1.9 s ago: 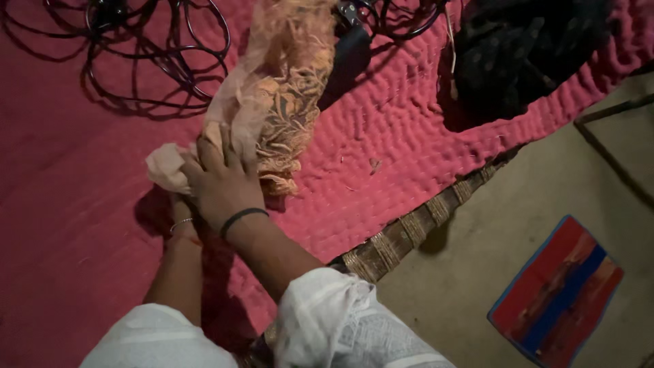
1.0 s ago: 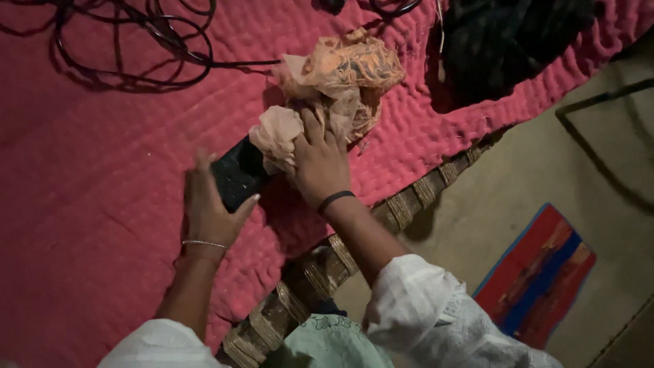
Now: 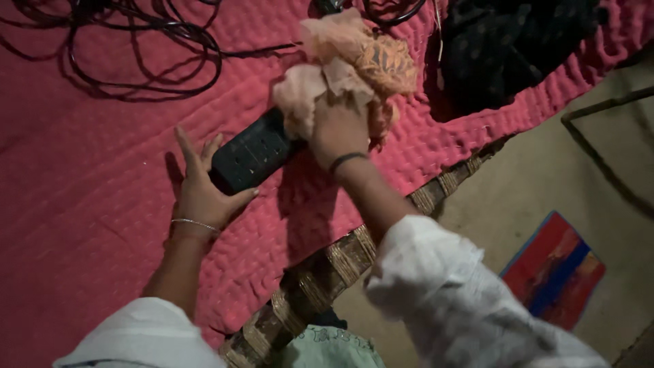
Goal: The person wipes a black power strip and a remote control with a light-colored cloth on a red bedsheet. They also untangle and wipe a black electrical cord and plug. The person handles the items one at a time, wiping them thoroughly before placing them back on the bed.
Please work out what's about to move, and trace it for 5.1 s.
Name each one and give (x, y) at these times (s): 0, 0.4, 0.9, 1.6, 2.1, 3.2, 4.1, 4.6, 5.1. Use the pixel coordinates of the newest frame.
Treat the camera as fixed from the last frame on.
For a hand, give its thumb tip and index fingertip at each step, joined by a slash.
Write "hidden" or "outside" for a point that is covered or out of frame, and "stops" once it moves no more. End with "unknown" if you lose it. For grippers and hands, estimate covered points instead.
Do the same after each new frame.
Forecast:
peach embroidered cloth: (345, 74) (305, 110) (342, 74) (338, 100) (319, 95) (348, 75) (313, 120) (322, 124) (348, 131)
black power strip: (261, 150) (379, 41) (251, 156) (220, 161) (228, 159) (273, 139) (226, 179) (238, 200) (205, 225)
left hand: (256, 190)/(172, 126) (227, 191)/(167, 126) (253, 193)/(216, 135) (213, 199)/(192, 137) (245, 187)/(197, 130) (266, 173)/(236, 122) (226, 207)/(205, 156) (242, 226)/(208, 177) (323, 190)/(317, 167)
right hand: (302, 120)/(317, 108) (235, 181)/(242, 180) (295, 133)/(314, 114) (285, 143)/(292, 133) (269, 147)/(285, 138) (326, 101)/(338, 95) (261, 165)/(275, 145) (286, 167)/(302, 128) (350, 139)/(362, 116)

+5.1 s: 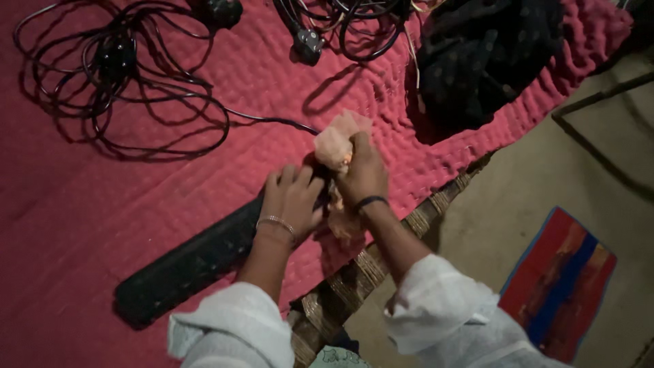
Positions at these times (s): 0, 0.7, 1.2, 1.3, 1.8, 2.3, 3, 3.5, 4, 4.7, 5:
peach embroidered cloth: (340, 153) (295, 152) (323, 133) (317, 137) (324, 132) (311, 144) (359, 123) (354, 123) (359, 105) (365, 133) (368, 112)
black power strip: (209, 254) (156, 275) (159, 277) (152, 280) (148, 281) (146, 282) (137, 280) (147, 278) stops
black power cord with plug: (128, 80) (128, 80) (128, 80) (128, 80) (128, 80) (128, 80) (128, 80) (116, 73) (105, 73) (113, 69) (110, 66)
left hand: (320, 211)/(313, 190) (248, 184)/(240, 174) (253, 184)/(246, 179) (247, 187)/(244, 177) (255, 190)/(247, 186) (240, 196)/(236, 181) (252, 193)/(239, 188) (305, 180)/(298, 172) (316, 189)/(304, 182) (305, 185)/(298, 178) (305, 187)/(300, 181)
right hand: (342, 161)/(352, 138) (274, 192)/(280, 172) (308, 171)/(304, 157) (292, 186)/(290, 174) (316, 170)/(312, 152) (274, 193)/(275, 187) (341, 145)/(350, 133) (322, 152)/(325, 136) (314, 132)/(311, 84) (321, 146)/(335, 125) (312, 122)/(312, 89)

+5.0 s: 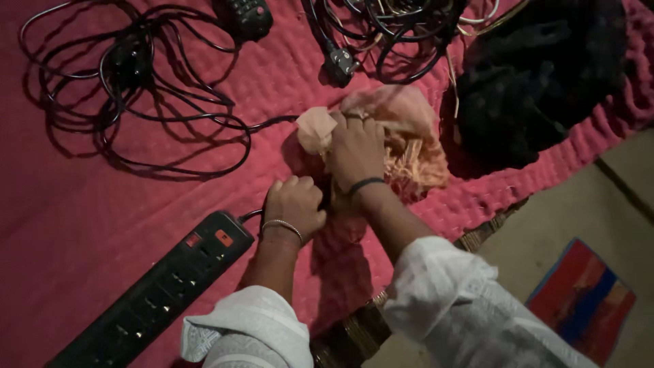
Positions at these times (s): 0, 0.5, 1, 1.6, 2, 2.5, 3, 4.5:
peach embroidered cloth: (388, 138) (379, 135) (310, 185) (318, 162) (313, 140) (274, 164) (304, 141) (293, 173)
black power strip: (155, 296) (155, 296) (155, 296) outside outside outside outside outside
black power cord with plug: (141, 90) (147, 92) (144, 99) (139, 128) (145, 123) (123, 132) (145, 129) (166, 128)
left hand: (319, 208)/(314, 202) (314, 209)/(310, 203) (313, 254)/(302, 237) (297, 285)/(280, 275) (257, 279)/(256, 272) (264, 268)/(264, 245) (273, 309)/(254, 310) (248, 264)/(231, 278)
right hand: (331, 144)/(333, 112) (323, 141)/(327, 125) (320, 167)/(317, 170) (350, 99)/(310, 113) (330, 88)/(306, 99) (290, 148)/(287, 137) (303, 92)/(301, 85) (287, 125)/(268, 118)

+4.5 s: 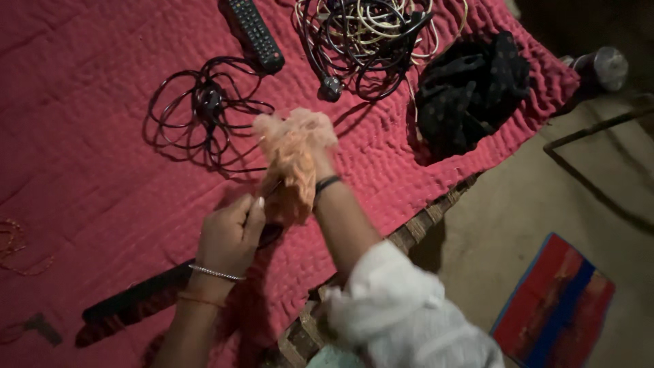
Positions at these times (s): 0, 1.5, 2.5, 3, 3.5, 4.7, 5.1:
peach embroidered cloth: (292, 155) (298, 152) (299, 142) (275, 151) (282, 139) (279, 215) (270, 223)
black power strip: (163, 286) (153, 283) (156, 289) (148, 289) (157, 274) stops
black power cord with plug: (213, 118) (210, 113) (218, 119) (207, 116) (210, 117) (226, 130) (224, 130)
left hand: (262, 200)/(250, 214) (273, 194)/(264, 188) (276, 207)/(264, 223) (274, 195)/(268, 185) (278, 210)/(261, 228) (248, 171)/(248, 170) (245, 183)/(248, 180)
right hand: (287, 121)/(275, 117) (299, 125)/(281, 120) (309, 110)/(292, 110) (285, 126)/(266, 122) (281, 109)/(277, 106) (268, 228)/(284, 203) (267, 242)/(270, 201)

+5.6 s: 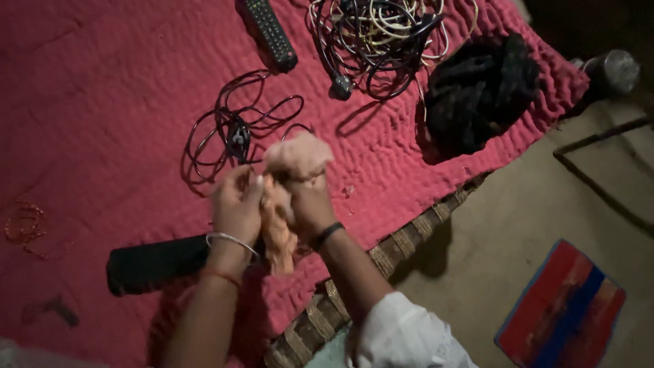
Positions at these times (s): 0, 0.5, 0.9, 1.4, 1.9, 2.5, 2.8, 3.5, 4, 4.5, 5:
peach embroidered cloth: (286, 186) (280, 154) (294, 153) (268, 147) (273, 138) (288, 131) (285, 132) (289, 138) (278, 131) (288, 121) (303, 115)
black power cord with plug: (240, 133) (240, 133) (248, 133) (236, 130) (232, 128) (238, 132) (232, 128) (236, 143) (233, 132) (230, 142) (248, 152)
left hand: (255, 183)/(255, 180) (284, 199)/(269, 213) (260, 205)/(250, 212) (268, 191)/(264, 186) (263, 219)/(244, 233) (258, 196)/(254, 196) (265, 177)/(257, 178) (272, 215)/(252, 228) (265, 177)/(257, 181) (274, 200)/(258, 212) (254, 203)/(245, 207)
right hand: (285, 182)/(299, 159) (287, 132)/(281, 136) (307, 124)/(292, 126) (272, 122)/(258, 123) (289, 112)/(273, 110) (312, 107)/(296, 106) (290, 119)/(274, 120) (312, 114)/(301, 115) (288, 121)/(279, 120) (298, 96)/(285, 97) (321, 92)/(322, 94)

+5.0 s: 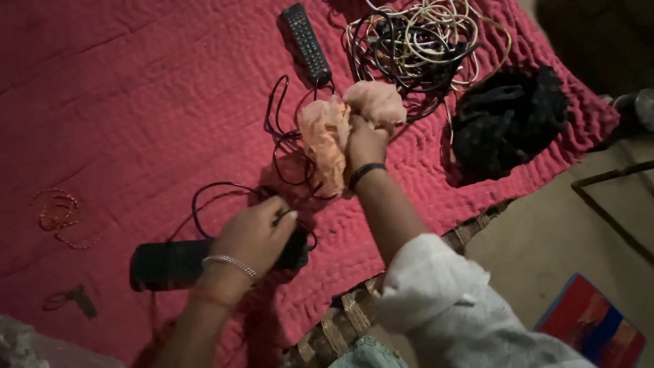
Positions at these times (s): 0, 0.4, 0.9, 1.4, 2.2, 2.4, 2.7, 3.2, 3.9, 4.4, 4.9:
peach embroidered cloth: (335, 133) (317, 136) (345, 137) (343, 132) (329, 128) (331, 131) (335, 130) (327, 132) (376, 199) (392, 226) (392, 226)
black power cord with plug: (284, 164) (280, 164) (315, 212) (309, 187) (324, 174) (321, 186) (308, 207) (281, 201) (287, 186) (259, 245) (245, 174)
left hand: (290, 211)/(280, 215) (312, 192)/(300, 197) (320, 228)/(298, 244) (300, 196)/(294, 196) (325, 182)/(312, 189) (325, 199)/(307, 210) (293, 231)/(275, 245) (325, 245)/(305, 247) (183, 123)/(224, 152) (168, 144)/(221, 180) outside/(64, 125)
right hand: (355, 113)/(354, 115) (331, 124)/(319, 125) (355, 114)/(344, 114) (355, 116)/(352, 116) (340, 110)/(330, 110) (344, 110)/(333, 111) (350, 107)/(342, 108) (332, 116)/(330, 120) (389, 158)/(402, 151) (315, 198)/(355, 129) (336, 107)/(335, 109)

